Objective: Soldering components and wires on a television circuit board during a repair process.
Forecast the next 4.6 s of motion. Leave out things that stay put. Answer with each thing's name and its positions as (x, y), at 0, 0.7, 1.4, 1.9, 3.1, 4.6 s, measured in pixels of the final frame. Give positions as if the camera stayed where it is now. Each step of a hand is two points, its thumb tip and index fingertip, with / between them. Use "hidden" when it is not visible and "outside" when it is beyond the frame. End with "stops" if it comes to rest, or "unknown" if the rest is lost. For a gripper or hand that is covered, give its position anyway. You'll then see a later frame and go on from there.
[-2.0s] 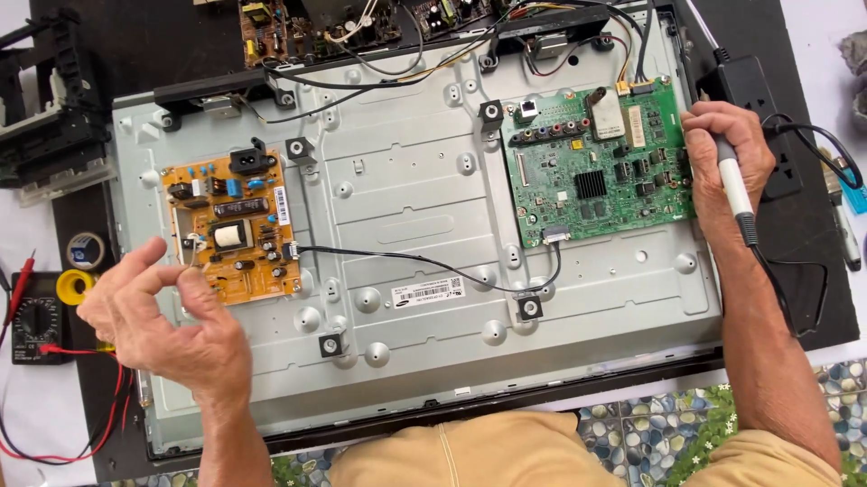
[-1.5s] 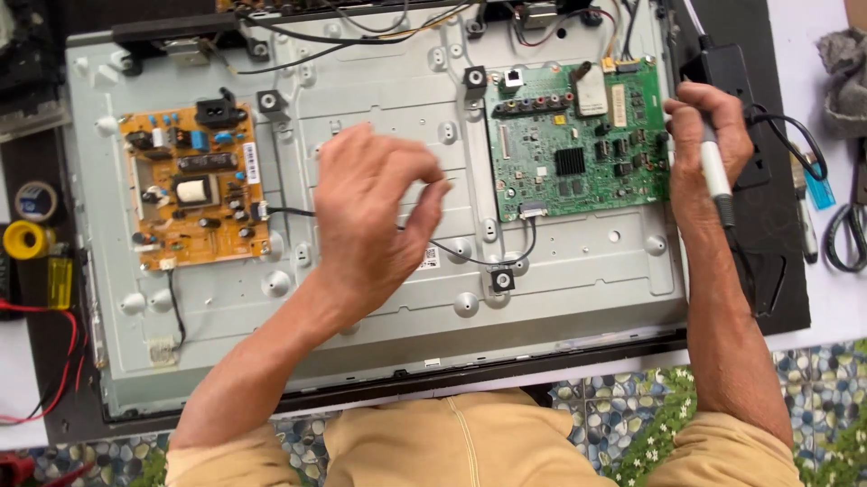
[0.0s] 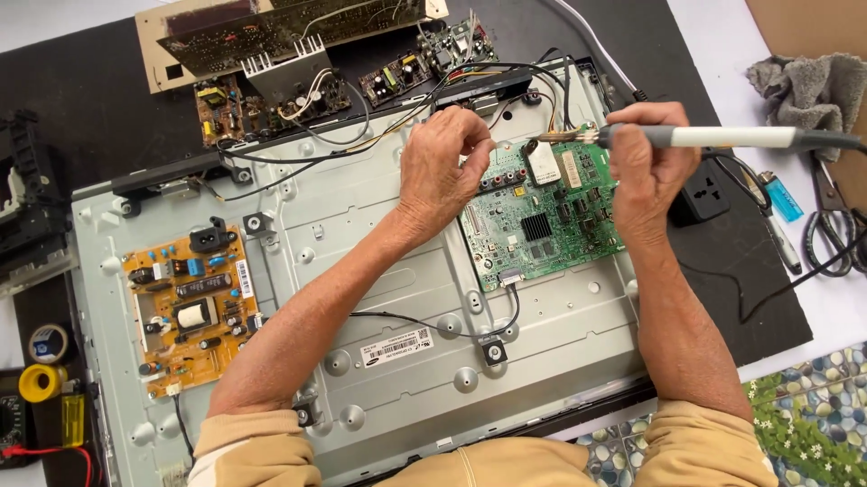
white and grey soldering iron: (698, 137) (652, 156) (623, 160) (659, 155) (641, 180) (616, 185)
short thin piece of wire: (501, 142) (517, 140) hidden hidden (500, 182) (488, 180)
left hand: (492, 141)/(484, 144) (512, 124)/(507, 128) (520, 180)/(512, 186) (480, 172)/(478, 181) (492, 178)/(485, 185) (485, 171)/(481, 180)
right hand: (631, 119)/(614, 114) (588, 140)/(592, 138) (571, 151)/(577, 151) (587, 139)/(590, 141) (564, 166)/(572, 167) (547, 171)/(559, 170)

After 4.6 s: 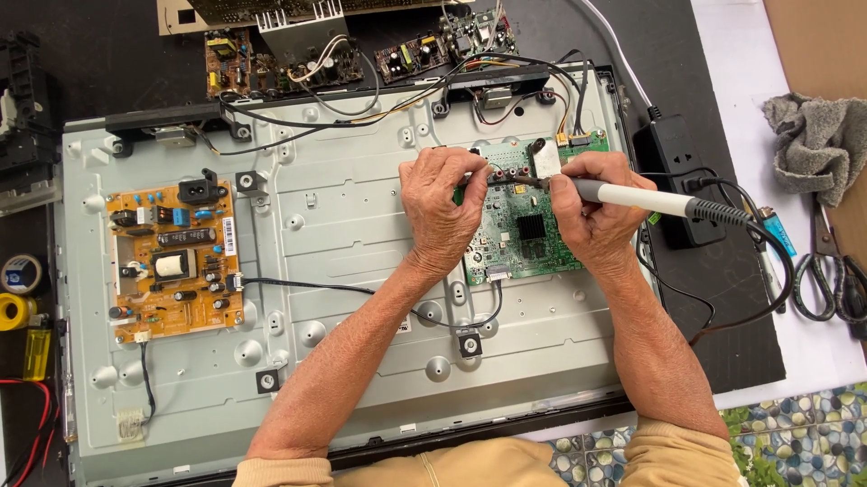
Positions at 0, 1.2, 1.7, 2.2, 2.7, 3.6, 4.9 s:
white and grey soldering iron: (620, 195) (619, 194) (614, 199) (613, 201) (608, 200) (607, 207) (600, 209)
left hand: (491, 162)/(486, 170) (481, 165)/(476, 176) (471, 169)/(467, 177) (470, 168)/(468, 178) (470, 169)/(465, 177) (465, 175)/(463, 182) (454, 171)/(456, 180)
right hand: (554, 170)/(566, 172) (557, 169)/(566, 171) (548, 176)/(556, 176) (546, 176)/(557, 175) (545, 176)/(558, 174) (540, 182)/(551, 179) (534, 185)/(548, 179)

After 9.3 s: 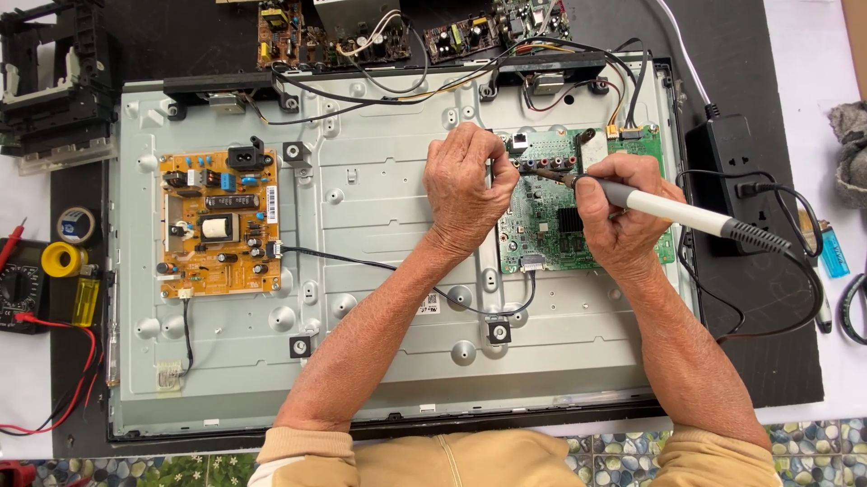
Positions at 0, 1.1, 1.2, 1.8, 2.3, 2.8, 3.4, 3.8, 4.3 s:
white and grey soldering iron: (648, 204) (636, 212) stops
left hand: (494, 158)/(495, 163) (482, 157)/(481, 161) stops
right hand: (582, 174)/(594, 170) (570, 181)/(583, 173) stops

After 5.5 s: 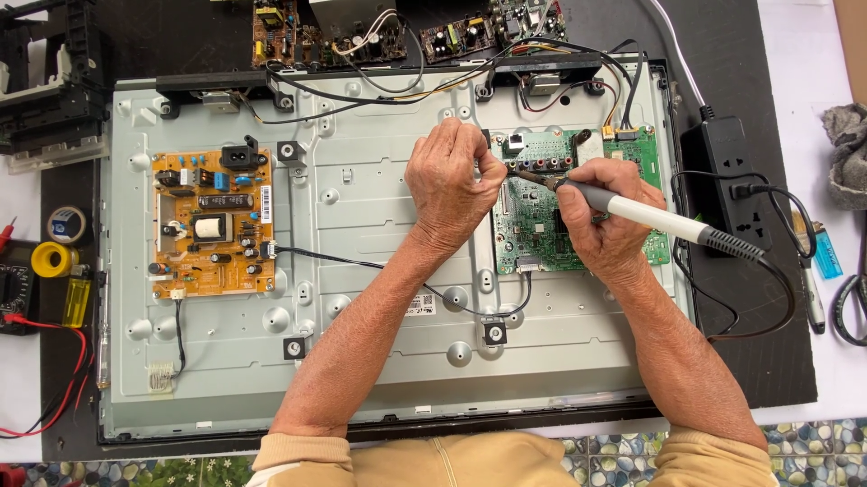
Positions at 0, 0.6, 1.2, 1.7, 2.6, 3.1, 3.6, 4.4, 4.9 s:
white and grey soldering iron: (629, 210) (633, 203) (634, 201) (632, 208) (635, 209) (631, 209) (632, 207) (636, 201) (642, 197)

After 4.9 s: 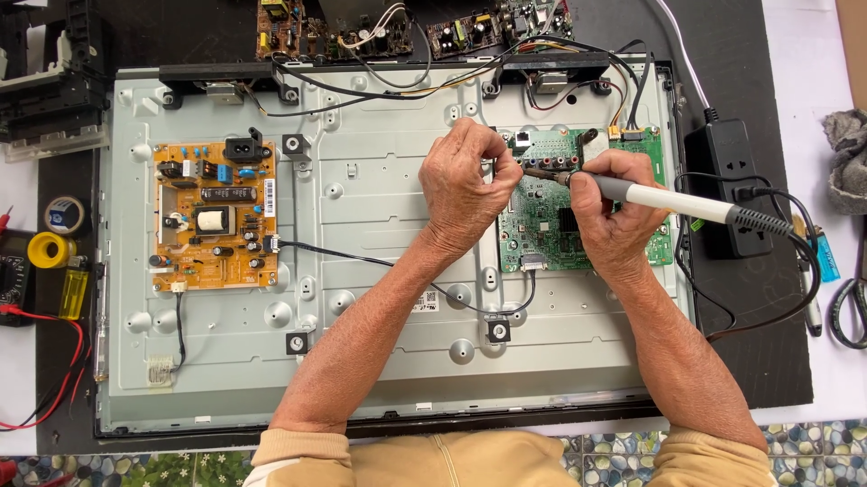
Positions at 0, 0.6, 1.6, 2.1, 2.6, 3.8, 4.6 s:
left hand: (497, 155)/(497, 162) (495, 153)/(493, 158) (495, 153)/(494, 158) (493, 153)/(492, 157) (498, 154)/(496, 158) (529, 145)/(519, 161) (516, 136)/(514, 147)

